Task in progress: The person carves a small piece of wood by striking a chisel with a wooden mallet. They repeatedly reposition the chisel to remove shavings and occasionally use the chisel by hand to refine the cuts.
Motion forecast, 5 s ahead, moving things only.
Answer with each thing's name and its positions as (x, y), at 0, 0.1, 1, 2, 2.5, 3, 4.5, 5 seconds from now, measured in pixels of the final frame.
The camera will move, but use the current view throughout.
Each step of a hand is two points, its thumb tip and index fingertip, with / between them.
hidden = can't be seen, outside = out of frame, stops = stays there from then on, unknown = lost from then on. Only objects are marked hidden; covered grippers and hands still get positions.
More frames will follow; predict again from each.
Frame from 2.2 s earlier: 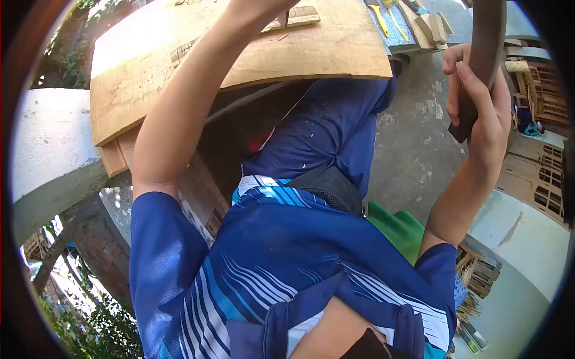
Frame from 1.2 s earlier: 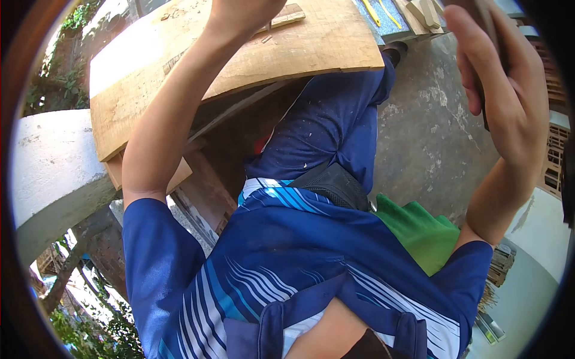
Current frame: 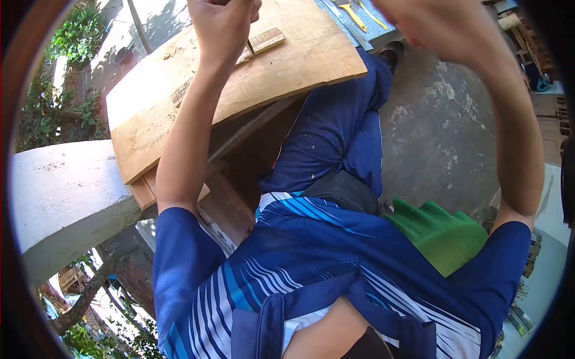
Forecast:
wood-handled chisel: (246, 34) (245, 42) (245, 50) (267, 5) outside outside (234, 53) (240, 53)
dark wooden mallet bar: (439, 14) (443, 15) (370, 26) outside outside outside (375, 12) (389, 18)
left hand: outside outside outside outside outside outside outside/(309, 9) unknown
right hand: outside outside outside outside outside outside (392, 13)/(372, 23) unknown

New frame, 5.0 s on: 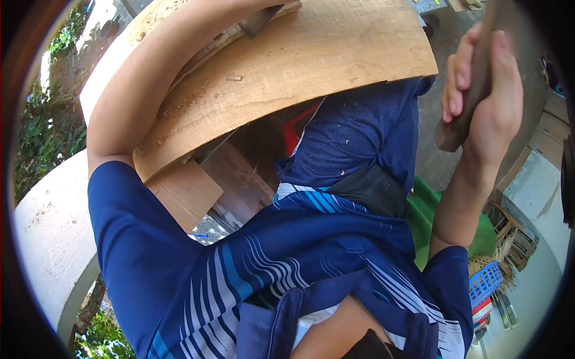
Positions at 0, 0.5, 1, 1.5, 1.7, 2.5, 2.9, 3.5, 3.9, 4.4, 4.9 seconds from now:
wood-handled chisel: (261, 26) (266, 23) outside (113, 24) outside outside (229, 0) outside outside (194, 19) (185, 31)
dark wooden mallet bar: (516, 49) (522, 63) (475, 8) outside outside stops
small notched wood strip: (225, 40) (225, 40) (225, 40) (225, 40) (225, 40) (213, 41) (214, 42) (214, 41) (224, 35) stops

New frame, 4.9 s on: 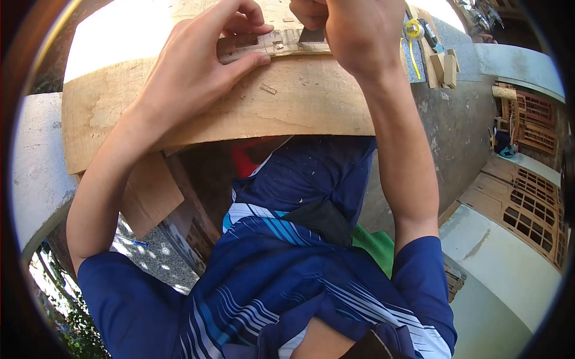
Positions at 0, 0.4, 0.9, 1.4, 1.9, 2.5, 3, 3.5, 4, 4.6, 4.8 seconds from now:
wood-handled chisel: (313, 32) (308, 35) (298, 28) (323, 25) (326, 31) (332, 51) (309, 17) (301, 63) (292, 72) (297, 72) (287, 101)
small notched wood strip: (271, 42) (271, 43) (271, 43) (273, 43) (271, 43) (273, 46) (274, 42) hidden hidden (258, 78) (256, 64)
left hand: (262, 53)/(258, 19) (264, 51)/(257, 23) (266, 51)/(260, 19) (264, 54)/(253, 22) (264, 53)/(254, 21) (264, 57)/(255, 25) (263, 58)/(258, 27) (254, 70)/(254, 27) (247, 89)/(251, 50) (256, 94)/(260, 49) (253, 89)/(254, 45)
right hand: outside outside outside outside outside (309, 3)/(321, 18) (313, 41)/(311, 30) (314, 75)/(309, 63) (312, 95)/(305, 74) (305, 91)/(304, 75) (306, 113)/(300, 98)

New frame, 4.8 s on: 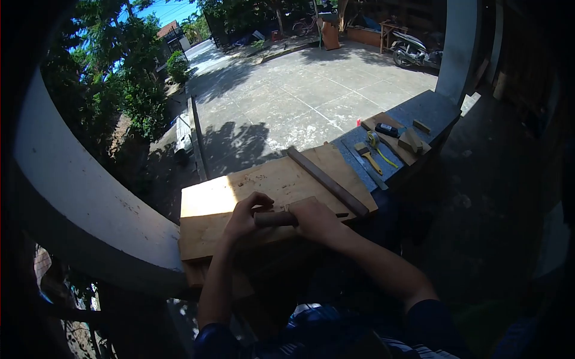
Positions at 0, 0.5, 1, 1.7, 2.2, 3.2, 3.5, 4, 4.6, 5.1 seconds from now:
wood-handled chisel: (287, 218) (290, 215) (347, 172) (332, 172) (331, 175) (321, 175) (314, 175) (325, 175) (312, 172) (321, 160)
small notched wood strip: (277, 210) (291, 205) (287, 209) (297, 208) stops
left hand: (274, 218)/(269, 201) (280, 220)/(275, 203) (284, 216)/(281, 205) (293, 216)/(289, 206) stops
right hand: (297, 220)/(294, 216) (298, 223)/(298, 214) (340, 173)/(333, 168) (330, 151)/(336, 167) (330, 147)/(333, 158) (313, 144)/(318, 160) (305, 141)/(312, 156) (320, 143)/(327, 156) (303, 143)/(311, 156) (308, 151)/(319, 164)

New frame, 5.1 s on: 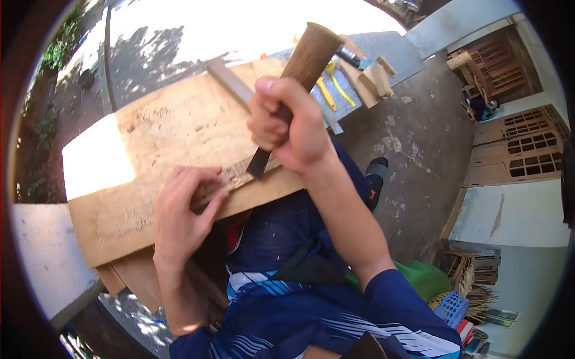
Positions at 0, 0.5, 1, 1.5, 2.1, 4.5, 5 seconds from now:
wood-handled chisel: (287, 106) (393, 141) (394, 163) (337, 144) (284, 115) (279, 128) (261, 121)
small notched wood strip: (225, 180) (227, 160) (214, 169) (212, 170) (219, 173) (204, 170) (204, 170)
left hand: (221, 193)/(216, 182) (228, 170)/(222, 145) (218, 172)/(209, 144) (225, 177)/(218, 155) (224, 177)/(217, 155) outside/(270, 29) outside/(347, 30)
right hand: (263, 81)/(281, 111) (385, 123)/(380, 146) (415, 137)/(399, 161) (350, 105)/(337, 136) (293, 62)/(285, 95) (260, 110)/(261, 124) (239, 108)/(240, 127)

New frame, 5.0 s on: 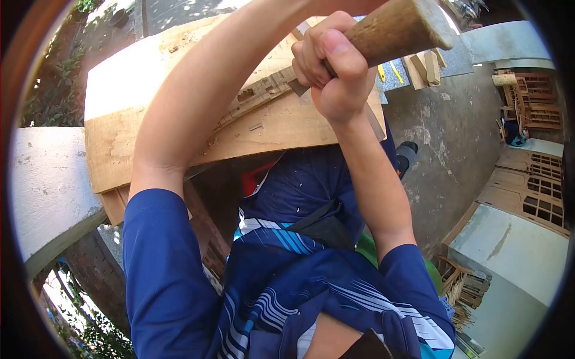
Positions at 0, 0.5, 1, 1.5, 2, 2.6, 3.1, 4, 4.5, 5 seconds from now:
wood-handled chisel: (346, 52) (335, 50) (349, 40) (353, 46) (370, 43) (353, 39) (350, 38) (358, 34) (370, 37) (380, 44)
dark wooden mallet bar: (341, 70) (341, 70) (341, 70) (341, 70) (361, 94) (369, 88) (396, 91) (502, 141) (488, 150) (482, 140)
right hand: (329, 32)/(319, 53) (284, 41)/(292, 51) (279, 57)/(284, 50) (357, 107)/(368, 82) (349, 99)/(358, 83) (362, 100)/(370, 85) (386, 108)/(394, 89) (458, 157)/(461, 128) (461, 151)/(441, 139) (466, 143)/(438, 140)

